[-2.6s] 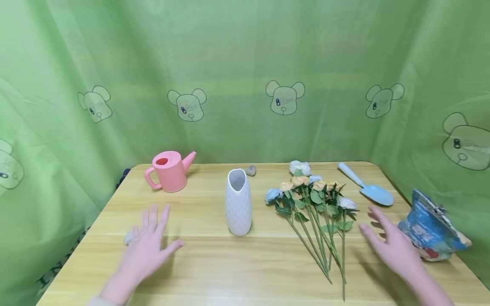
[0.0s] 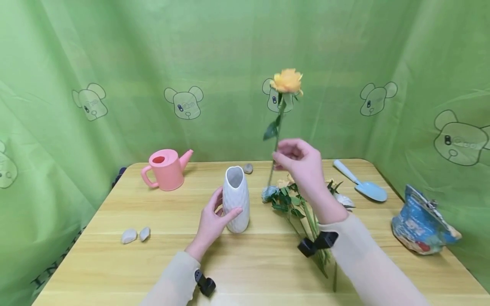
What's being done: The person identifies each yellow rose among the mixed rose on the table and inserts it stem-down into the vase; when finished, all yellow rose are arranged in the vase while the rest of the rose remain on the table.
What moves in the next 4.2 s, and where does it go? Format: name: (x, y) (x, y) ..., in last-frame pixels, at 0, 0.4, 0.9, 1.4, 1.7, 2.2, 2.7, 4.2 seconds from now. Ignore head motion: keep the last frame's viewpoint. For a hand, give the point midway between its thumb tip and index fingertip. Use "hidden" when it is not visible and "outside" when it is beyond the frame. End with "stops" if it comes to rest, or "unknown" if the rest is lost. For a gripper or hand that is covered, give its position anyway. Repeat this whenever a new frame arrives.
yellow rose: (279, 121) (243, 118) (228, 145) (235, 179) stops
yellow rose: (295, 212) (295, 212) (295, 212) (295, 212) (295, 212) (295, 212) (296, 211) (291, 110)
right hand: (287, 150) (253, 143) (250, 167) (290, 191) (306, 204) (314, 218) (314, 220) (292, 141)

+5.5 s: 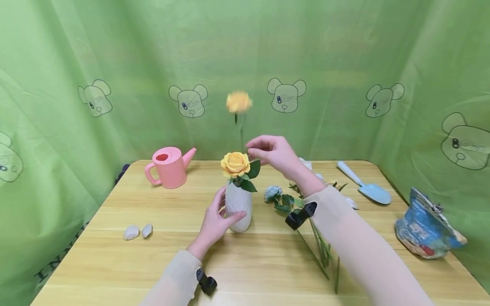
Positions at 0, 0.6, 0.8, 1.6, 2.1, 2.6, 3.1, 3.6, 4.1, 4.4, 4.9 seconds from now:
yellow rose: (242, 138) (241, 153) stops
yellow rose: (309, 205) (309, 205) (309, 205) (309, 205) (309, 209) (309, 203) (307, 190) (303, 150) (295, 93) (277, 100) (259, 122)
right hand: (260, 150) (291, 170) (308, 180) (327, 210) (321, 212) (321, 207) (318, 198) (310, 166) (296, 113) (280, 119) (267, 139)

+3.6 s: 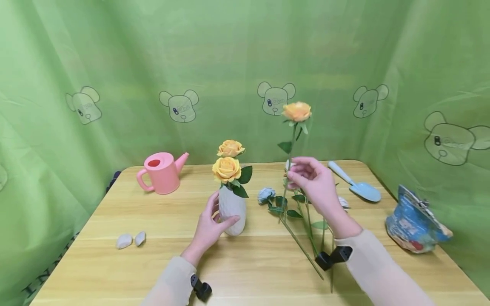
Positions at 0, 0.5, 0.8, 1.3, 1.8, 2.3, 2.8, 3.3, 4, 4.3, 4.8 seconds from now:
yellow rose: (291, 151) (282, 97) (265, 103) (249, 125) (243, 164) stops
right hand: (300, 167) (284, 116) (269, 122) (258, 142) (271, 176) (296, 192) (325, 206) (336, 216) (334, 219) (335, 218) (333, 209)

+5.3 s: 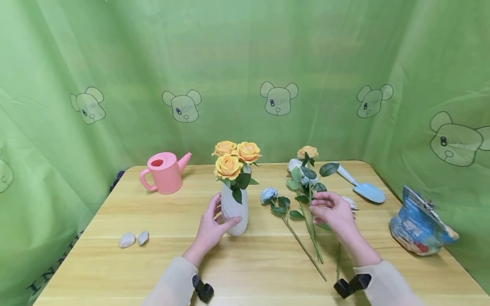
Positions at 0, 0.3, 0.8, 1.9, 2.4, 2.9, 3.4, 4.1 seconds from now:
yellow rose: (310, 187) (300, 174) (281, 154) (289, 118) (288, 138) (283, 152) (281, 153) (269, 151)
right hand: (323, 201) (309, 191) (290, 176) (280, 144) (274, 160) (266, 172) (277, 165) (269, 163)

